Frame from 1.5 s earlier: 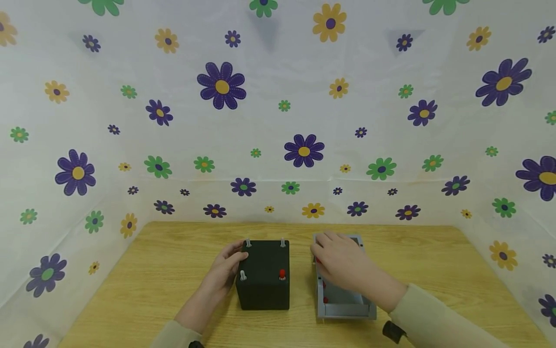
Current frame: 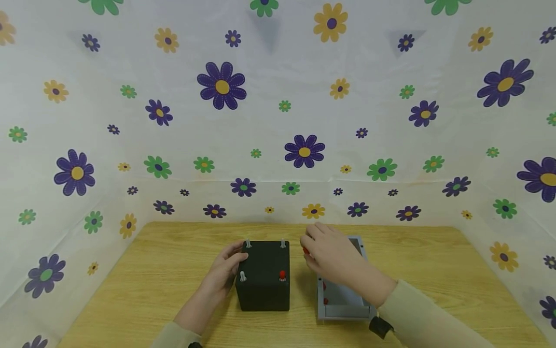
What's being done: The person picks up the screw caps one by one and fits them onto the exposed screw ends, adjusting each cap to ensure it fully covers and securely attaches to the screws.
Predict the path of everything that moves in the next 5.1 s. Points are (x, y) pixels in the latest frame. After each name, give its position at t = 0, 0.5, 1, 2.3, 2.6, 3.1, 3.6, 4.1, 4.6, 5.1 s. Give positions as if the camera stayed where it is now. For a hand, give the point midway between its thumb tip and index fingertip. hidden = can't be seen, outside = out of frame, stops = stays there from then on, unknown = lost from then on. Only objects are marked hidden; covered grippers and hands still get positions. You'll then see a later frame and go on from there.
red screw cap: (306, 251) (301, 249) (298, 246) (291, 240) (289, 238) (286, 236) (283, 236) stops
right hand: (296, 245) (292, 244) (288, 242) (281, 235) (280, 235) (277, 232) (274, 232) (273, 232) stops

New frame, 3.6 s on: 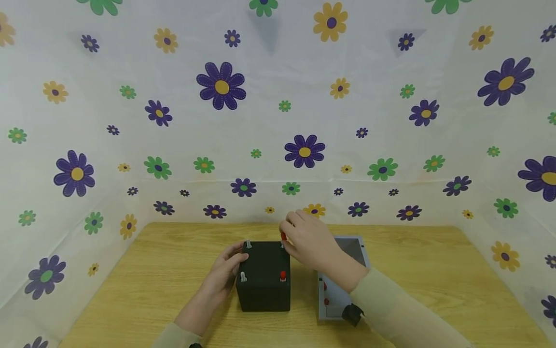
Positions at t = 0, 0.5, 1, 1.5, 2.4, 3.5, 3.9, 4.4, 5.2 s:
right hand: (275, 232) (273, 233) (273, 234) (273, 236) (275, 238) (276, 241) (277, 243) (280, 245) (295, 250)

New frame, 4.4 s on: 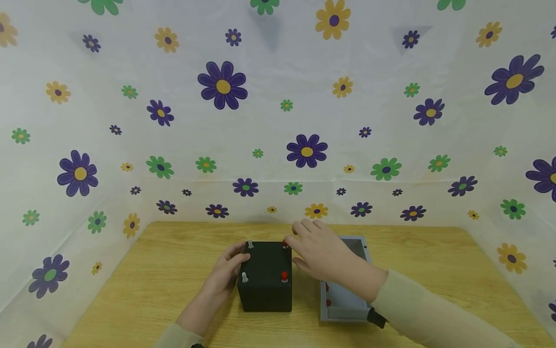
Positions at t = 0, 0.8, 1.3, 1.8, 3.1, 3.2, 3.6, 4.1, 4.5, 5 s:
right hand: (281, 246) (297, 250) (305, 251) (313, 254) (323, 264) (323, 264) (322, 263) (320, 262) stops

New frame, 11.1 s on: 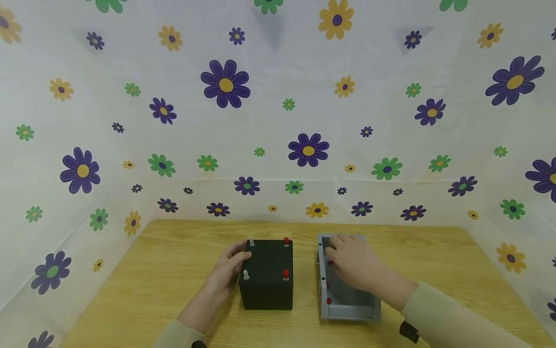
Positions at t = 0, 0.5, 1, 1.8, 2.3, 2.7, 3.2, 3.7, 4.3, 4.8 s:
red screw cap: (330, 263) (327, 261) (323, 259) (309, 257) (303, 257) (299, 255) (294, 254) (288, 253) (279, 257) (272, 261)
right hand: (321, 255) (318, 254) (314, 250) (302, 250) (297, 250) (292, 248) (287, 247) (281, 247) (273, 251) (266, 254)

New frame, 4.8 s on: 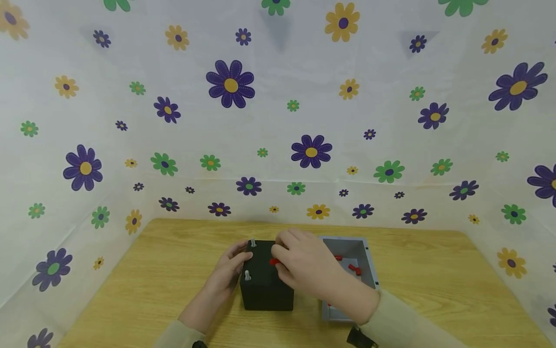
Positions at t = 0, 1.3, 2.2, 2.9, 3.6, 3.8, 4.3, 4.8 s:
red screw cap: (274, 262) (260, 265) (246, 271) (241, 270) (242, 269) (242, 269) (246, 270) (247, 273)
right hand: (268, 255) (255, 259) (242, 263) (237, 262) (238, 262) (238, 262) (242, 263) (244, 266)

